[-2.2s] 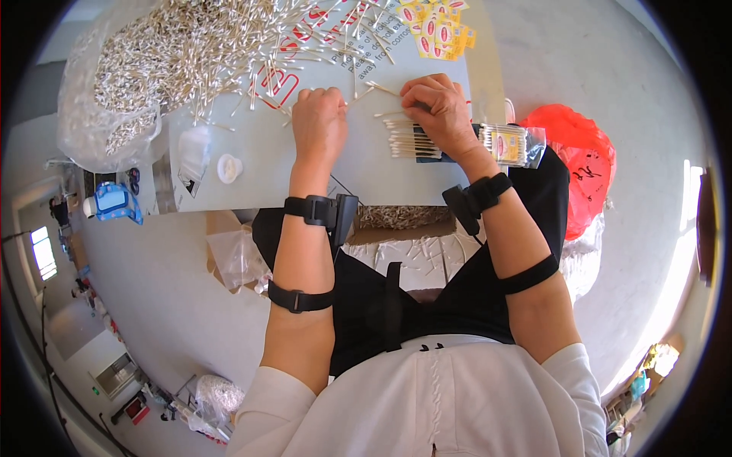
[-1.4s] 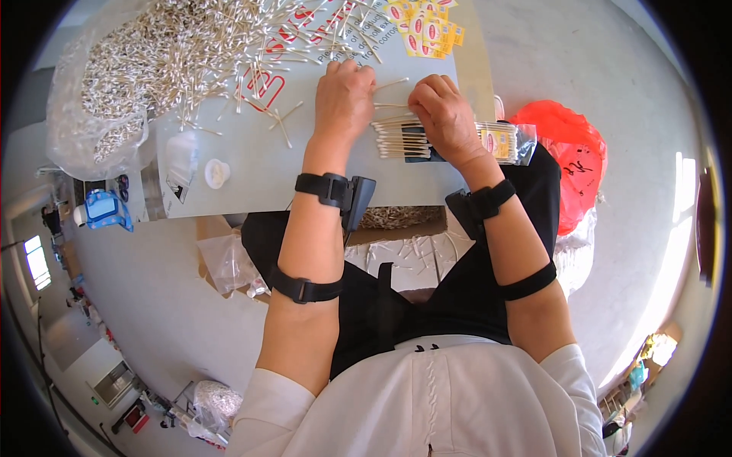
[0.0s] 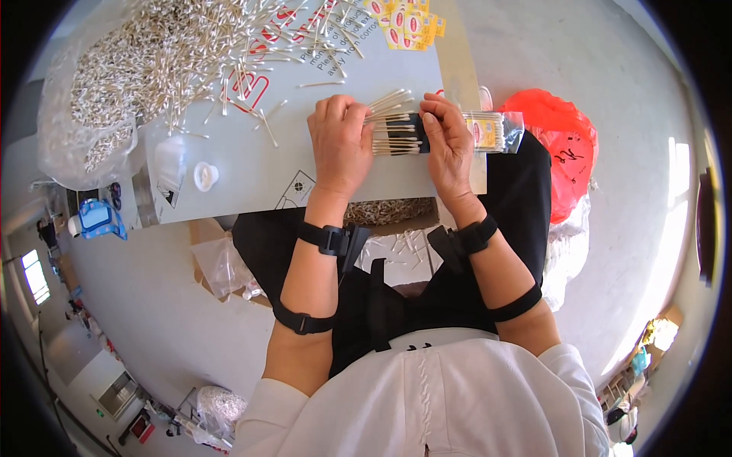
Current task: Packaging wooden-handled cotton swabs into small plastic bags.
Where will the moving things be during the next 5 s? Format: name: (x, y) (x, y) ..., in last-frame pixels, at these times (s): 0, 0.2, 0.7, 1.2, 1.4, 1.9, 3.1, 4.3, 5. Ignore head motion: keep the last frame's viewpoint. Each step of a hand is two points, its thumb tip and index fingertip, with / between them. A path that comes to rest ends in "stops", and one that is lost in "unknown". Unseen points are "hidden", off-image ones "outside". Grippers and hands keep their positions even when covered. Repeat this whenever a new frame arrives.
left hand: (367, 129)/(367, 115) (365, 116)/(366, 114) (374, 101)/(377, 98) (348, 107)/(342, 79) (329, 107)/(337, 80) (401, 144)/(371, 91) (416, 164)/(395, 108) (402, 168)/(386, 115) (409, 166)/(385, 116)
right hand: (425, 115)/(424, 105) (425, 115)/(423, 106) (440, 111)/(431, 98) (422, 102)/(412, 83) (431, 99)/(418, 80) (450, 106)/(437, 89) (420, 147)/(424, 144) (423, 157)/(424, 153) (424, 148)/(424, 145)

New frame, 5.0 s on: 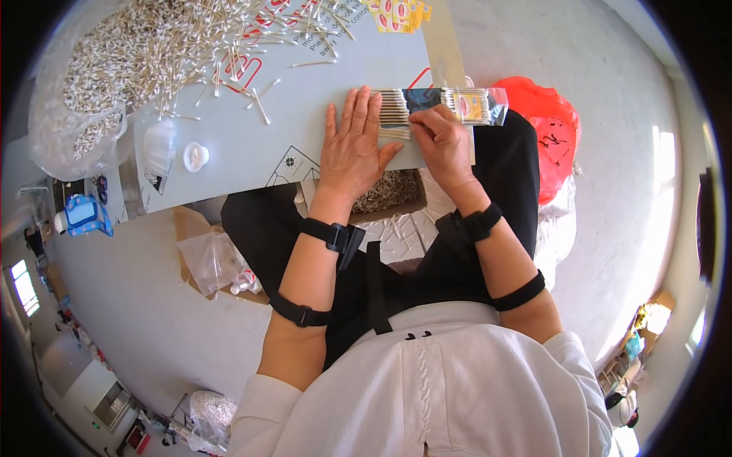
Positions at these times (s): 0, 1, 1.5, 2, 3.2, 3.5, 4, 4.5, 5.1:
right hand: (413, 125)/(413, 122) (410, 117)/(409, 108) (409, 117)/(408, 113) (411, 110)/(408, 102) (416, 107)/(418, 105) (419, 135)/(419, 134) (416, 132)/(416, 131) (415, 128)/(414, 119) (411, 127)/(410, 116)

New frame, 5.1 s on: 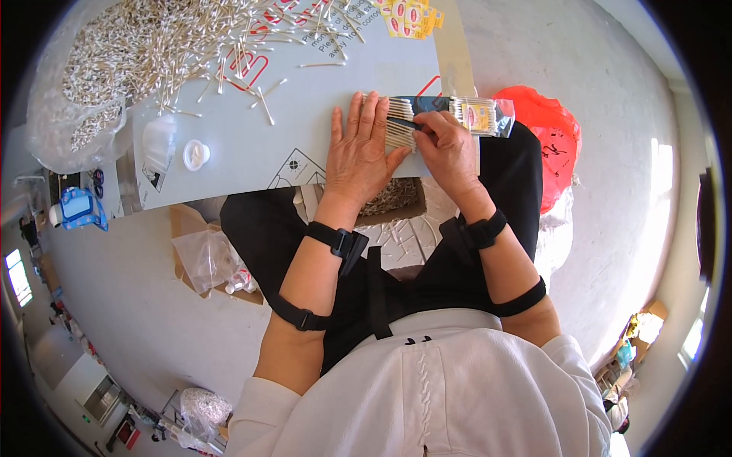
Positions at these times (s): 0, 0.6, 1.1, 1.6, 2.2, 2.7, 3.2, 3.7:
row of wooden cotton swabs: (395, 125) (394, 123) (394, 124) (394, 127) (395, 125) (397, 116) (401, 113) (424, 112)
small bunch of cotton swabs: hidden hidden hidden (385, 90) (383, 88) (383, 68) (390, 65) (390, 65)
right hand: (417, 134)/(417, 123) (415, 129)/(415, 121) (414, 121)/(412, 113) (418, 98)/(416, 90) (414, 145)/(405, 118) (406, 58)/(404, 54) (427, 93)/(420, 76) (449, 93)/(444, 76)

